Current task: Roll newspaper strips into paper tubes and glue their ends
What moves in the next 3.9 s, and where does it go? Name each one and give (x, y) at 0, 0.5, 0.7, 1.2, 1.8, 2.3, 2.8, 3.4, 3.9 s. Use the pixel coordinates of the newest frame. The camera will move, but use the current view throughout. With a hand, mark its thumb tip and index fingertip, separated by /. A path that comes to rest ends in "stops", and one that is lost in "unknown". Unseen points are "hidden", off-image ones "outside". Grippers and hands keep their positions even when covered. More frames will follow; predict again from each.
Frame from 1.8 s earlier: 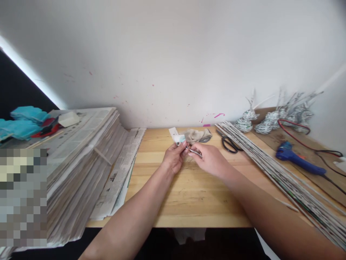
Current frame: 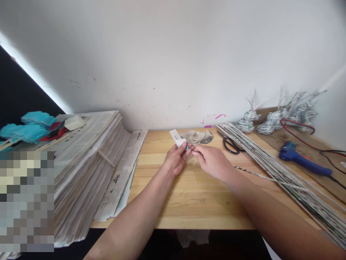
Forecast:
left hand: (186, 143)/(186, 143) (186, 143)/(187, 143) (185, 143)/(186, 143) (183, 142)/(185, 143) (182, 141)/(188, 143) (186, 144)/(188, 142) (185, 143)/(186, 143) (184, 144)/(186, 143) (190, 148)/(190, 142)

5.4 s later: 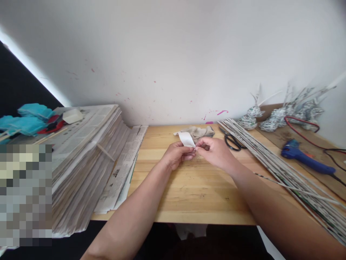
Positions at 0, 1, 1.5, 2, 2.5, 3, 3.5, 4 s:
left hand: (194, 149)/(194, 146) (189, 151)/(194, 147) (196, 149)/(196, 145) (194, 145)/(194, 144) (195, 143)/(183, 140) (195, 144)/(191, 144) (192, 140)/(184, 137) (194, 146)/(193, 144)

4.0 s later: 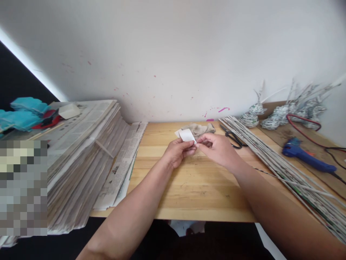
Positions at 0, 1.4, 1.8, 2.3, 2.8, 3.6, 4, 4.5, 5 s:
newspaper strip rolled into a thin tube: (196, 144) (197, 143) (197, 144) (198, 145) (197, 145) (195, 145) (198, 142) (203, 140) (202, 141)
left hand: (194, 143)/(194, 141) (194, 146)/(193, 141) (192, 147)/(193, 143) (196, 149)/(196, 144) (193, 149)/(194, 144) (189, 146)/(194, 145) (189, 144)/(192, 140) (197, 143)/(187, 137) (198, 144)/(196, 142)
right hand: (198, 145)/(197, 144) (198, 145)/(198, 145) (197, 146)/(197, 146) (197, 146)/(197, 148) (198, 147)/(197, 148) (198, 147)/(193, 147) (198, 144)/(199, 146) (202, 142)/(205, 145) (202, 145)/(204, 147)

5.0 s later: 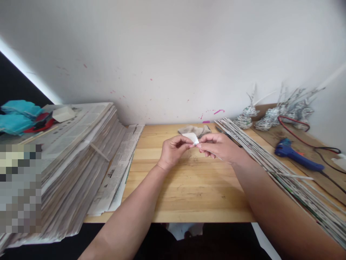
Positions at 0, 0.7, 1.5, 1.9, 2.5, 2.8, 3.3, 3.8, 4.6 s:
newspaper strip rolled into a thin tube: (197, 143) (194, 145) (194, 145) (195, 143) (191, 144) (190, 145) (189, 145) (188, 144) (189, 147)
left hand: (194, 145)/(191, 144) (193, 147)/(190, 147) (194, 146)/(188, 145) (192, 142)/(184, 136) (189, 137)/(188, 138) (188, 138)/(186, 139) (185, 138)/(185, 138) stops
right hand: (197, 146)/(200, 148) (195, 149)/(195, 149) (194, 148)/(195, 149) (194, 145)/(196, 148) (193, 146)/(191, 143) (194, 145)/(192, 148) (192, 147)/(193, 149) (194, 147)/(195, 151) (191, 152)/(191, 152)

